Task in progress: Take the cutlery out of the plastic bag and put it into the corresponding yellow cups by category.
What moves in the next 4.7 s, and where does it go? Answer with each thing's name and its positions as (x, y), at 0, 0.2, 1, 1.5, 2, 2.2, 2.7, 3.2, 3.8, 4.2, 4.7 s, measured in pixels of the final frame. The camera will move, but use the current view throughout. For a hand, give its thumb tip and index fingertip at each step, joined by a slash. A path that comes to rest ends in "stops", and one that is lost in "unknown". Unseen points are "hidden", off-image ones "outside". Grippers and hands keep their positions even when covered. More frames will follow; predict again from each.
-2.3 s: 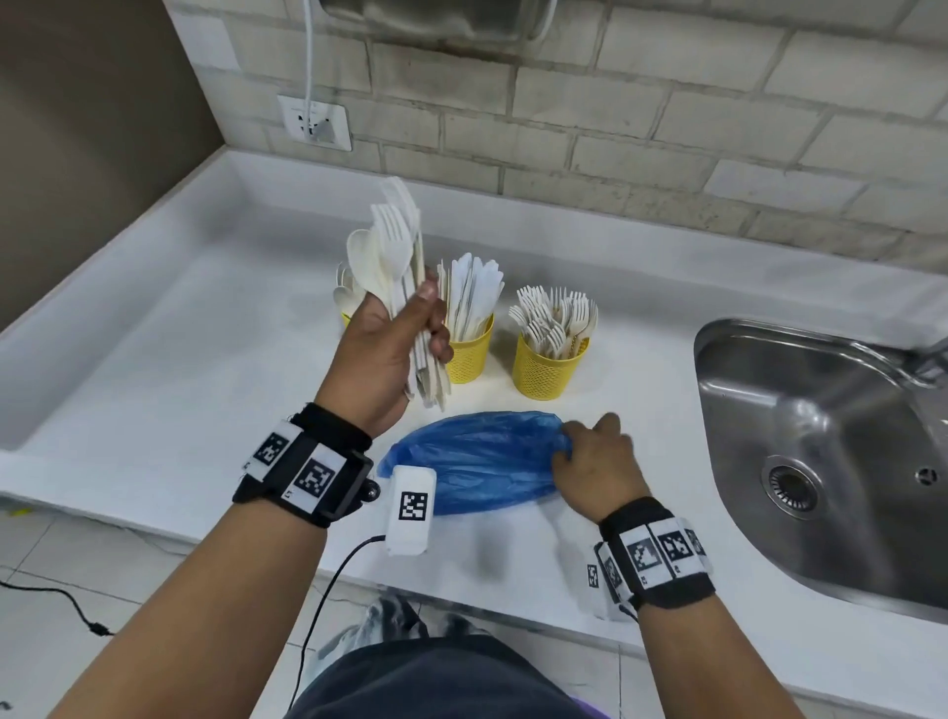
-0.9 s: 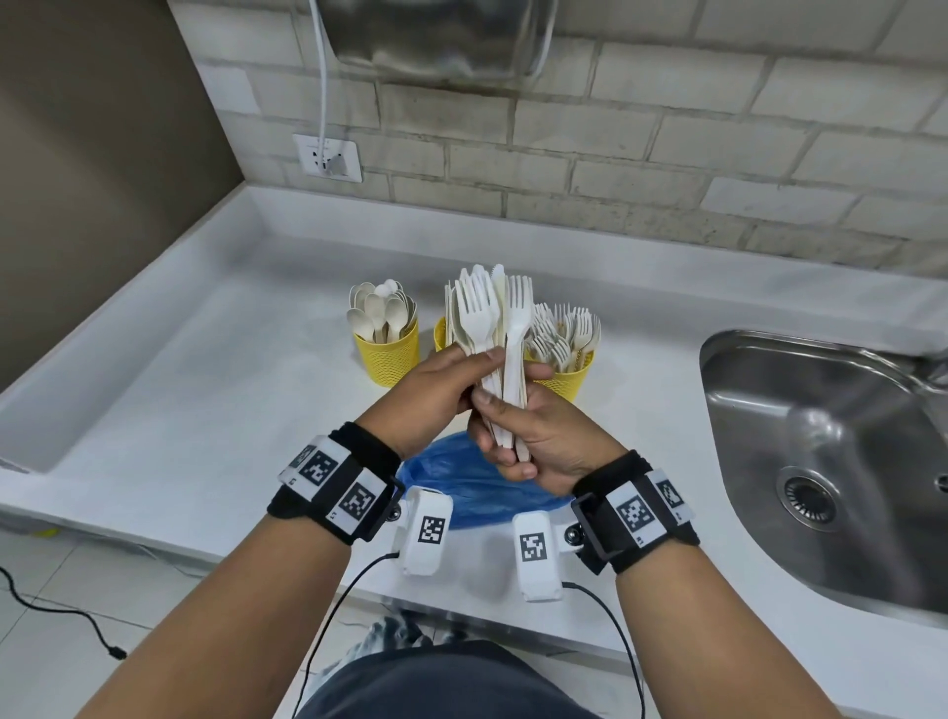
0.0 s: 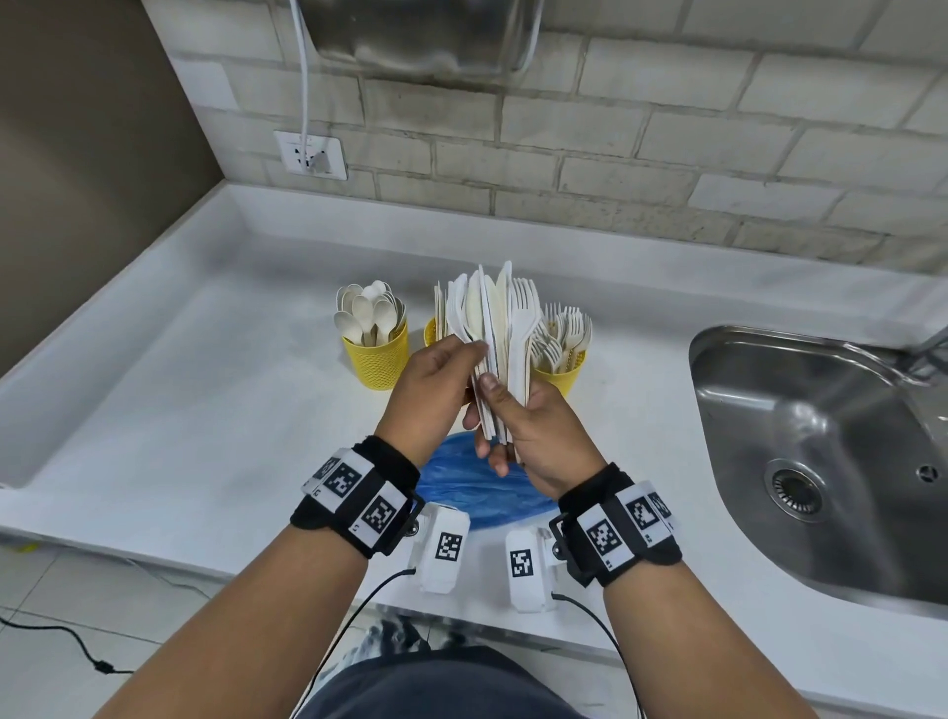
bunch of white plastic cutlery: (493, 350) (490, 349) (489, 345) (489, 347) (491, 354) (492, 354) (490, 351) (487, 341) (482, 339) (487, 343) (477, 340)
left hand: (489, 341)/(478, 375) (475, 339)/(479, 372) (511, 373)/(502, 379) (511, 352)/(514, 354) (503, 361)/(507, 354) (503, 371)/(505, 359) (504, 346)/(506, 333) (511, 353)/(521, 343) (514, 353)/(522, 347) (517, 377)/(529, 366) (500, 367)/(512, 352)
right hand: (482, 373)/(467, 381) (481, 375)/(459, 380) (472, 414)/(463, 413) (473, 384)/(473, 376) (515, 380)/(483, 399) (522, 381)/(486, 402) (501, 374)/(482, 352) (505, 377)/(470, 373) (506, 400)/(469, 376) (501, 408)/(473, 368) (520, 392)/(499, 359)

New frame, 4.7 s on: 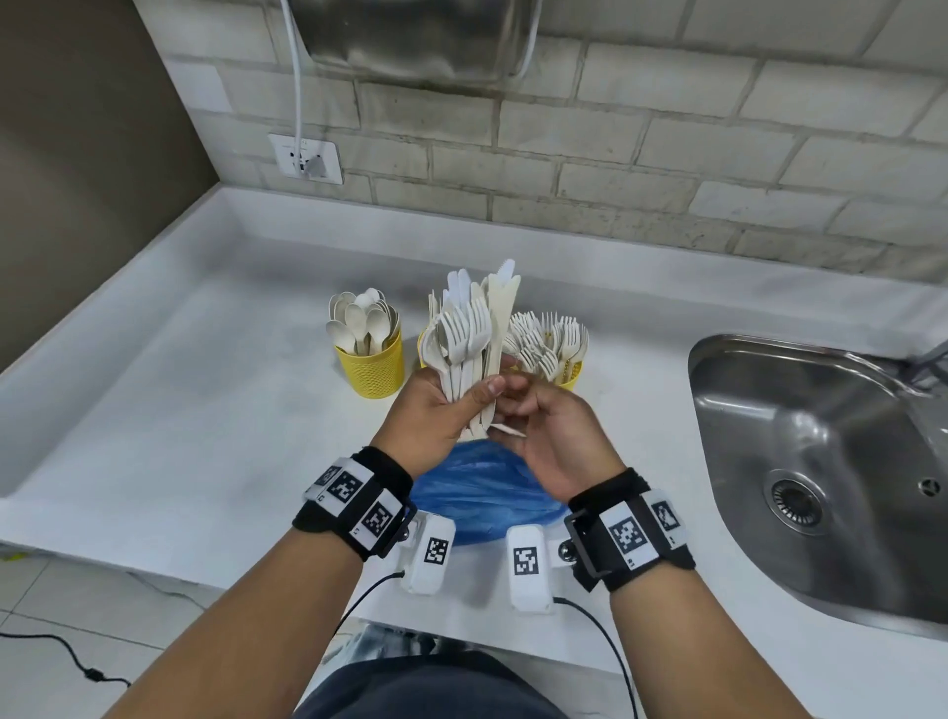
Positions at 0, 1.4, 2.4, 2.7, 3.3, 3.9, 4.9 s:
bunch of white plastic cutlery: (470, 353) (405, 330) (388, 316) (384, 312) (389, 316) (383, 313) (389, 309)
bunch of plastic knives: hidden (452, 321) (441, 307) (435, 306) (482, 297) (469, 294) (477, 235)
left hand: (493, 381)/(506, 365) (426, 361)/(441, 352) (413, 344)/(423, 336) (414, 342)/(421, 332) (420, 345)/(424, 334) (415, 337)/(425, 329) (421, 339)/(431, 330)
right hand: (513, 407)/(492, 373) (472, 271)/(477, 269) (468, 275)/(468, 267) (457, 267)/(448, 276) (494, 256)/(479, 264) (451, 282)/(445, 281) (437, 235)/(433, 242)

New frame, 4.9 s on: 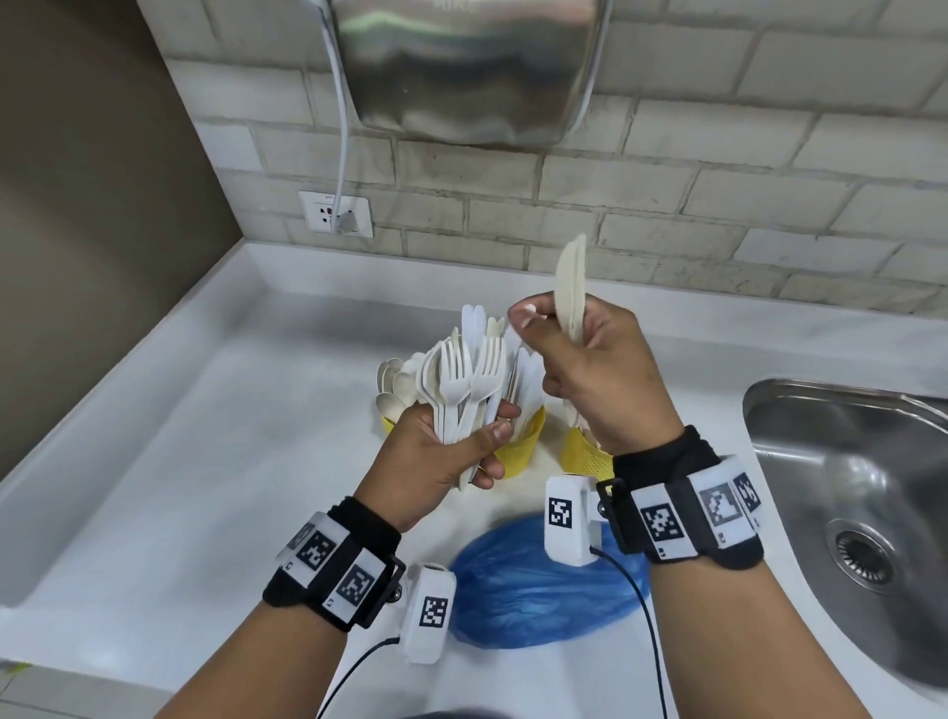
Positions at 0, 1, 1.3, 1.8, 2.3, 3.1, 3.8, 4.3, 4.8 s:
bunch of white plastic cutlery: (465, 391) (463, 399) (447, 390) (422, 368) (435, 375) (473, 393) (457, 385) (464, 384) (485, 389)
bunch of plastic knives: (570, 314) (595, 321) (626, 316) (605, 340) (614, 330) (602, 303) (594, 322) (586, 330) (610, 344)
left hand: (502, 423)/(512, 413) (496, 429)/(505, 429) (484, 414)/(495, 411) (472, 386)/(479, 374) (483, 396)/(497, 384) (508, 418)/(523, 405) (492, 400)/(503, 391) (503, 395)/(513, 407) (510, 410)/(520, 395)
right hand: (523, 313)/(521, 322) (554, 312)/(553, 325) (593, 304)/(591, 304) (565, 304)/(581, 328) (614, 299)/(586, 326) (545, 302)/(543, 307) (541, 315)/(542, 347) (534, 339)/(528, 353) (618, 310)/(597, 331)

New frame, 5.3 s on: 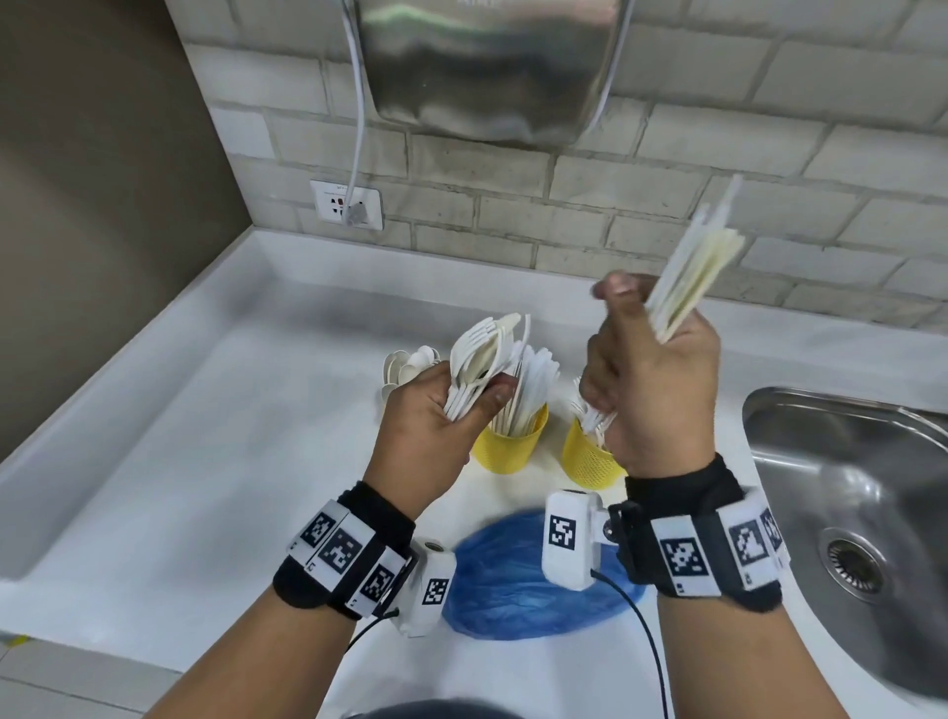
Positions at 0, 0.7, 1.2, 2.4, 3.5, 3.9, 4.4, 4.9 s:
bunch of white plastic cutlery: (478, 371) (482, 369) (484, 374) (482, 380) (428, 371) (428, 364) (434, 360) (446, 361)
bunch of plastic knives: (667, 304) (583, 286) (598, 295) (688, 339) (634, 345) (592, 353) (522, 365) (520, 381)
left hand: (499, 383)/(500, 386) (492, 386)/(481, 395) (491, 391)/(484, 388) (501, 395)/(526, 415) (461, 372)/(486, 373) (455, 371)/(480, 373) (462, 370)/(488, 372) (470, 370)/(503, 372)
right hand: (615, 280)/(608, 300) (555, 298)/(566, 328) (556, 294)/(544, 315) (685, 290)/(661, 316) (591, 338)/(591, 362) (557, 350)/(560, 376) (497, 371)/(514, 381) (498, 376)/(511, 345)

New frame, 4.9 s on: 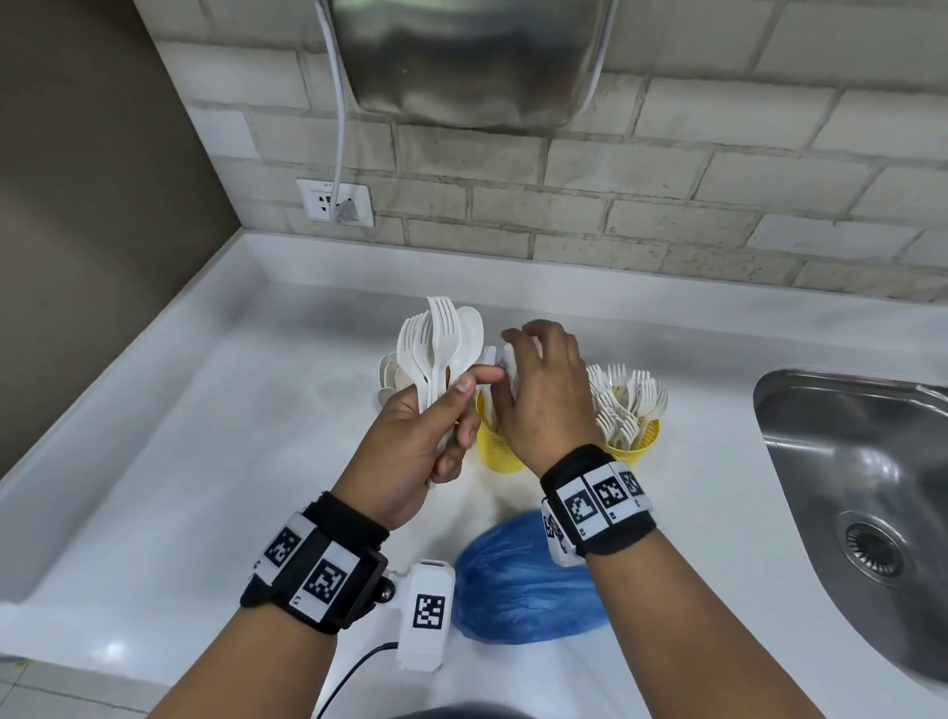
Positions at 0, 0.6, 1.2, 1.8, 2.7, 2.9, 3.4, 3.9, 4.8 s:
bunch of white plastic cutlery: (440, 365) (469, 363) (475, 370) (452, 359) (472, 347) (470, 355) (481, 363) (482, 358) (427, 362)
bunch of white plastic forks: hidden hidden hidden (522, 351) (517, 345) (539, 345) (537, 353) (602, 337) (569, 360)
left hand: (465, 373)/(500, 373) (486, 378)/(521, 375) (496, 388)/(504, 364) (464, 361)/(476, 407) (472, 381)/(491, 372) (485, 379)/(482, 385) (512, 404)/(491, 400) (475, 370)/(492, 396) (426, 349)/(438, 313)
right hand: (497, 374)/(509, 341) (543, 335)/(517, 305) (508, 339)/(502, 352) (551, 313)/(535, 316) (451, 366)/(474, 365) (484, 350)/(482, 351) (507, 325)/(509, 351) (580, 293)/(564, 303) (519, 346)/(529, 347)

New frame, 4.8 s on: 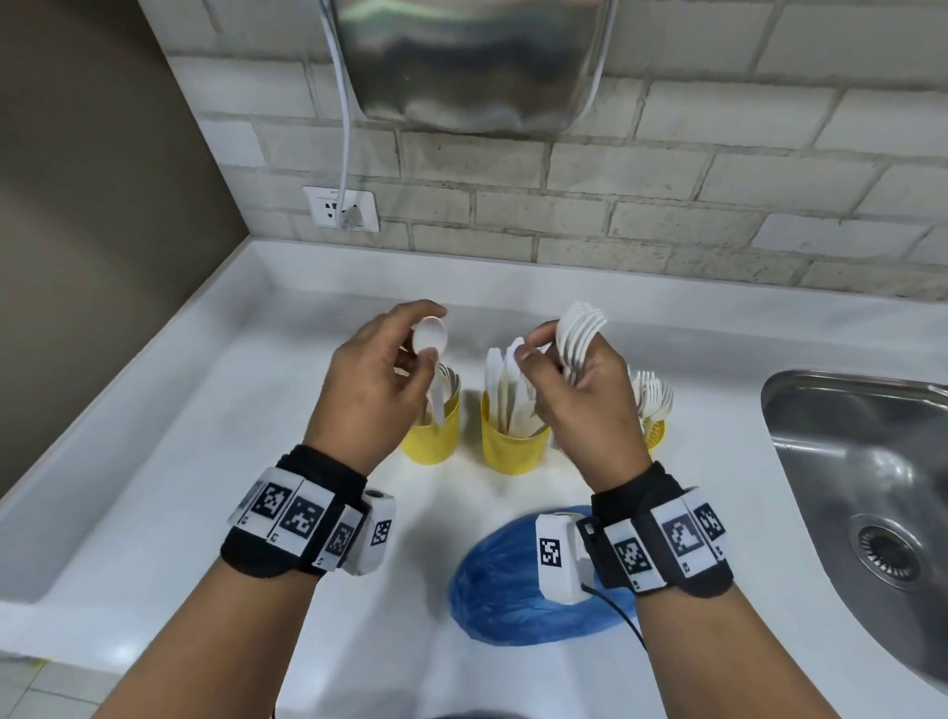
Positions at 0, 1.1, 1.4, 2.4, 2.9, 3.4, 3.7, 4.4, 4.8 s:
bunch of white plastic forks: (572, 360) (574, 384) (587, 385) (602, 392) (658, 396) (702, 411) (752, 399) (654, 410) (631, 407)
left hand: (430, 350)/(442, 314) (431, 387)/(429, 356) (457, 373)/(439, 345) (585, 429)/(572, 385) (623, 406)/(623, 458) (662, 425)/(672, 463) (591, 431)/(593, 426) (540, 451)/(548, 419) (535, 443)/(546, 420)
right hand: (521, 347)/(532, 347) (543, 366)/(543, 368) (564, 367)/(557, 364) (593, 355)/(580, 374) (635, 379)/(639, 398) (684, 382)/(662, 395) (761, 359)/(747, 363) (666, 394)/(661, 375) (646, 409)/(650, 410)

